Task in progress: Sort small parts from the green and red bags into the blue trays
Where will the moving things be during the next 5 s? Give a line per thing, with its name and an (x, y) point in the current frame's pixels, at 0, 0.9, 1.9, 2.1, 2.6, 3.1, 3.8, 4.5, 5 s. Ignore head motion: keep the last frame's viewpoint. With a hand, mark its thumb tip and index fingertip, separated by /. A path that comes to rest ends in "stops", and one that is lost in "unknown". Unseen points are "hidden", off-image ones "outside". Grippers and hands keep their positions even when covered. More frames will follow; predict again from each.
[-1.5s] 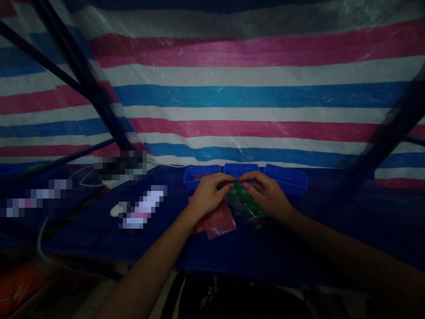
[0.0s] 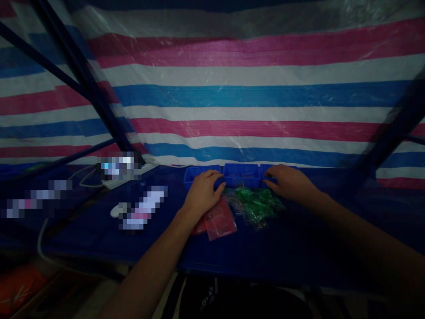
small clear plastic bag: hidden (232, 201) (240, 190) (240, 191) (241, 191) (243, 187) (245, 194) (240, 192) (240, 194)
left hand: (225, 183)/(226, 177) (228, 182)/(230, 180) (240, 192)/(241, 190) (241, 193)/(243, 190) (240, 189)/(242, 183) (240, 184)/(238, 183) (246, 194)/(250, 188) (241, 189)/(245, 185) (241, 191)/(245, 190)
right hand: (265, 181)/(265, 179) (240, 204)/(234, 201) (245, 190)/(246, 183) (245, 190)/(245, 183) (245, 191)/(244, 183) (247, 187)/(249, 180) (253, 190)/(247, 183) (246, 194)/(240, 183) (246, 192)/(243, 189)

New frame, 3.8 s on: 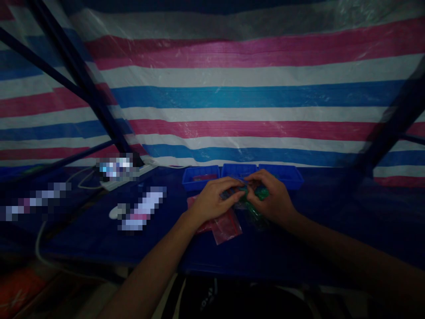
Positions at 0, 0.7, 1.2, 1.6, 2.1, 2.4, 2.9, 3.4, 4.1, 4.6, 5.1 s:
small clear plastic bag: (243, 194) (238, 192) (238, 194) (236, 193) (237, 189) (239, 184) (253, 170) hidden hidden hidden hidden
small clear plastic bag: hidden hidden hidden hidden hidden hidden hidden hidden hidden (234, 181) (239, 190)
left hand: (244, 194)/(248, 187) (239, 189)/(243, 185) (239, 191)/(243, 190) (234, 185)/(242, 186) (237, 193)/(235, 183) (236, 181)/(229, 173) (233, 184)/(235, 184) (237, 202)/(239, 191) (236, 201)/(241, 195) (234, 186)/(232, 171) (240, 188)/(237, 182)
right hand: (251, 190)/(245, 183) (244, 194)/(238, 183) (245, 192)/(241, 189) (241, 199)/(236, 195) (243, 191)/(239, 182) (241, 190)/(244, 180) (259, 172)/(257, 171) (247, 190)/(241, 184) (248, 190)/(242, 187) (249, 182)/(241, 180) (243, 192)/(243, 188)

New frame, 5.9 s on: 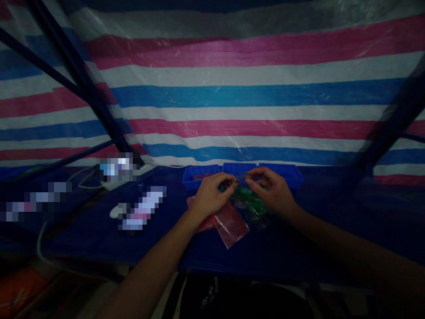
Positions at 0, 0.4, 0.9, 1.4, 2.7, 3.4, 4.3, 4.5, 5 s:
small red zip bag: (231, 225) (231, 225) (231, 225) (231, 225) (231, 225) (231, 225) (241, 183) (244, 179) (246, 176)
small clear plastic bag: (241, 182) (240, 189) (236, 190) (237, 187) (236, 175) hidden hidden hidden hidden
left hand: (237, 186)/(239, 184) (237, 187)/(240, 187) (229, 183)/(239, 183) (238, 191)/(233, 179) (233, 183)/(230, 163) (225, 179)/(229, 173) (239, 188)/(239, 177) (234, 181)/(234, 172) (237, 188)/(235, 174)
right hand: (248, 182)/(248, 174) (246, 187)/(245, 186) (244, 194)/(237, 194) (244, 190)/(240, 184) (249, 184)/(242, 172) (237, 240)/(226, 213) (251, 180)/(251, 174) (250, 181)/(246, 172) (251, 178)/(252, 171)

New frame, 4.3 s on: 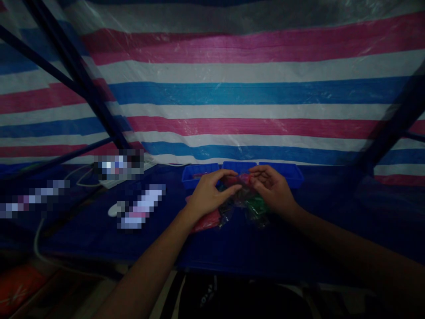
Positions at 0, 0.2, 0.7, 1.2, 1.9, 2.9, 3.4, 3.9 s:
small red zip bag: (240, 182) (244, 178) (246, 174) (248, 174) (239, 184) (242, 176) (201, 168) (205, 175)
left hand: (239, 187)/(239, 176) (234, 180)/(233, 171) (237, 187)/(235, 173) (237, 186)/(237, 177) (244, 195)/(242, 193) (235, 184)/(239, 175) (198, 170)/(201, 165) (208, 172)/(205, 175)
right hand: (251, 179)/(251, 173) (250, 180)/(246, 171) (251, 177)/(251, 170) (254, 172)/(256, 172) (245, 187)/(243, 172) (248, 179)/(250, 169) (246, 185)/(245, 173) (238, 210)/(232, 196)

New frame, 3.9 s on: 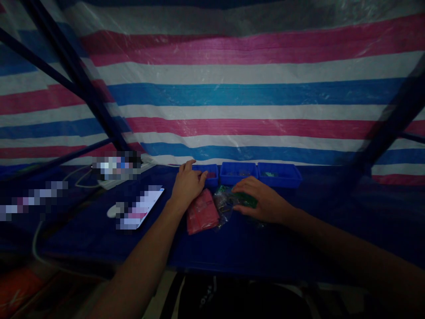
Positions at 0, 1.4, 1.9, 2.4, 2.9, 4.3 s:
small clear plastic bag: (231, 199) (239, 185) (237, 191) stops
left hand: (208, 172)/(205, 176) (238, 193)/(241, 181) (235, 189)/(238, 188) (239, 191)/(242, 190) (238, 186)/(240, 187) (238, 189)/(241, 187)
right hand: (237, 210)/(231, 196) (246, 181)/(247, 177) (241, 189)/(241, 178) (244, 193)/(242, 182) (244, 185)/(245, 178) (245, 185)/(245, 182)

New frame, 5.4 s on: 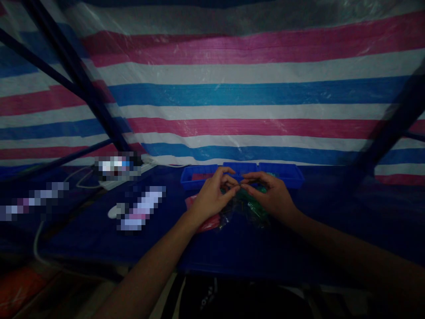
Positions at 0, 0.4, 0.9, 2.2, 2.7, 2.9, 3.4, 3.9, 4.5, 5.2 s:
small clear plastic bag: hidden hidden hidden hidden hidden hidden (235, 196) (235, 193) (240, 181) (240, 187)
left hand: (240, 188)/(236, 175) (240, 185)/(242, 177) (237, 184)/(237, 181) (233, 181)/(237, 180) (237, 195)/(237, 188) (237, 200)/(237, 189) (230, 197)/(236, 193) (231, 189)/(235, 188) (238, 182)/(234, 175) (239, 187)/(234, 174)
right hand: (245, 187)/(244, 178) (249, 183)/(247, 179) (248, 184)/(247, 171) (247, 186)/(239, 176) (254, 178)/(254, 157) (250, 185)/(246, 176) (245, 193)/(239, 190) (242, 197)/(236, 188) (245, 185)/(246, 177) (245, 188)/(245, 177)

